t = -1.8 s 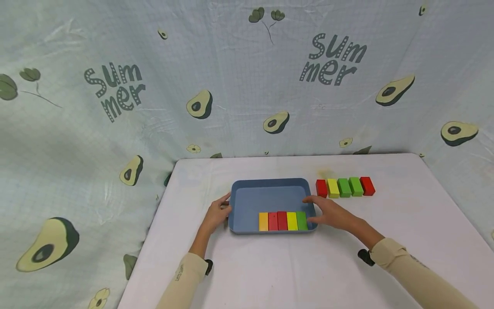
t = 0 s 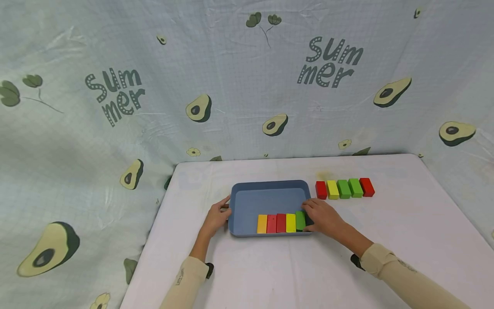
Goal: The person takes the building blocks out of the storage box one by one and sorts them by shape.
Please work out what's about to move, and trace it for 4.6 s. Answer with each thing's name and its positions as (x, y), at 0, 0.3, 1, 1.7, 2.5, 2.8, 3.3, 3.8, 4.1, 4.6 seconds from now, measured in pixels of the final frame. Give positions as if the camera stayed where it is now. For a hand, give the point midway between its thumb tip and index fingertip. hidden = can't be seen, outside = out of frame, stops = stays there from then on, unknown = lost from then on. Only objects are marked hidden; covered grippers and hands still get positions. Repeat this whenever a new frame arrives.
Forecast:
green rectangular block: (300, 221) (300, 220) (296, 219) (302, 213) (320, 206) (324, 211) stops
right hand: (299, 219) (299, 221) (296, 219) (301, 214) (320, 209) (324, 212) (325, 216) (322, 210) (314, 206) (302, 211)

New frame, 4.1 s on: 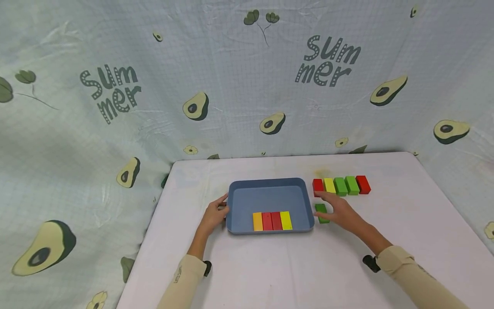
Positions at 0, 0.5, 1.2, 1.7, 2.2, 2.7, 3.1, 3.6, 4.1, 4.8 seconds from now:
yellow rectangular block: (286, 221) (286, 221) (286, 221) (286, 221) (286, 220) (285, 220) (286, 218) (287, 215) (293, 210) (309, 204)
right hand: (311, 204) (300, 209) (288, 219) (286, 219) (286, 220) (286, 220) (286, 219) (286, 216) (293, 211) (308, 205)

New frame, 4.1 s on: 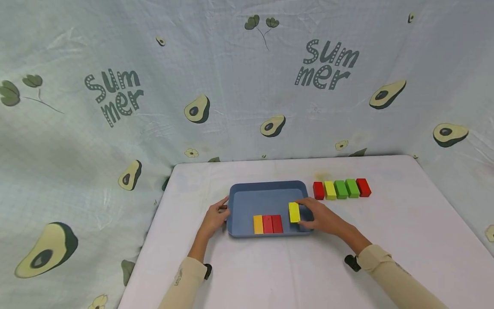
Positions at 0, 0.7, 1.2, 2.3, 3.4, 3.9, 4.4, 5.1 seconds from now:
yellow rectangular block: (294, 212) (309, 205) (324, 201) (335, 212) stops
right hand: (294, 213) (309, 207) (323, 203) (334, 213) (315, 201) (298, 204) (285, 212) (281, 220)

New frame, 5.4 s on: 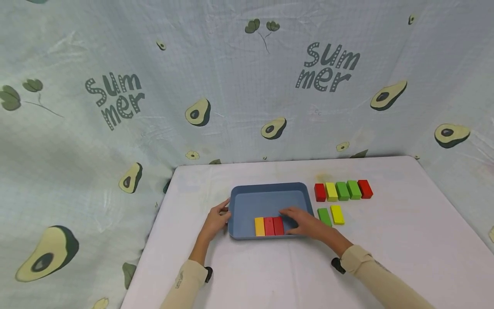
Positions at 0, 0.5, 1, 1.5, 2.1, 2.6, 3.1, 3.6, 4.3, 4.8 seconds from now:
dark red rectangular block: (279, 226) (279, 226) (278, 225) (278, 224) (279, 220) (283, 217) (295, 211) (306, 211) (323, 210) (334, 210)
right hand: (279, 224) (279, 224) (278, 224) (278, 225) (278, 221) (281, 218) (295, 212) (306, 212) (323, 211) (334, 211)

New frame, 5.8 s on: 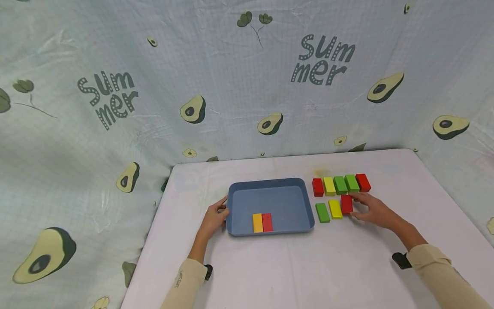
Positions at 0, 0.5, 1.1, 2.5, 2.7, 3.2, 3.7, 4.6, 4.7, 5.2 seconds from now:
right hand: (345, 206) (347, 213) (347, 206) (308, 199) (304, 199) (289, 203) (283, 206) (271, 217) stops

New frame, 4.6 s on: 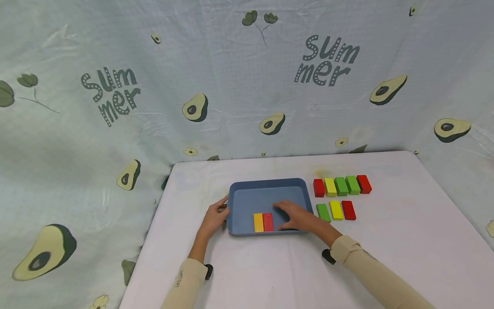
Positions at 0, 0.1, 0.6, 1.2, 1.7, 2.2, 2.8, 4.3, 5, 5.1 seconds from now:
red rectangular block: (268, 222) (268, 222) (268, 222) (268, 222) (267, 221) (267, 221) (268, 218) (283, 210) (294, 206) (296, 206)
right hand: (271, 217) (271, 218) (269, 219) (268, 220) (268, 221) (266, 221) (266, 218) (282, 210) (294, 206) (295, 206)

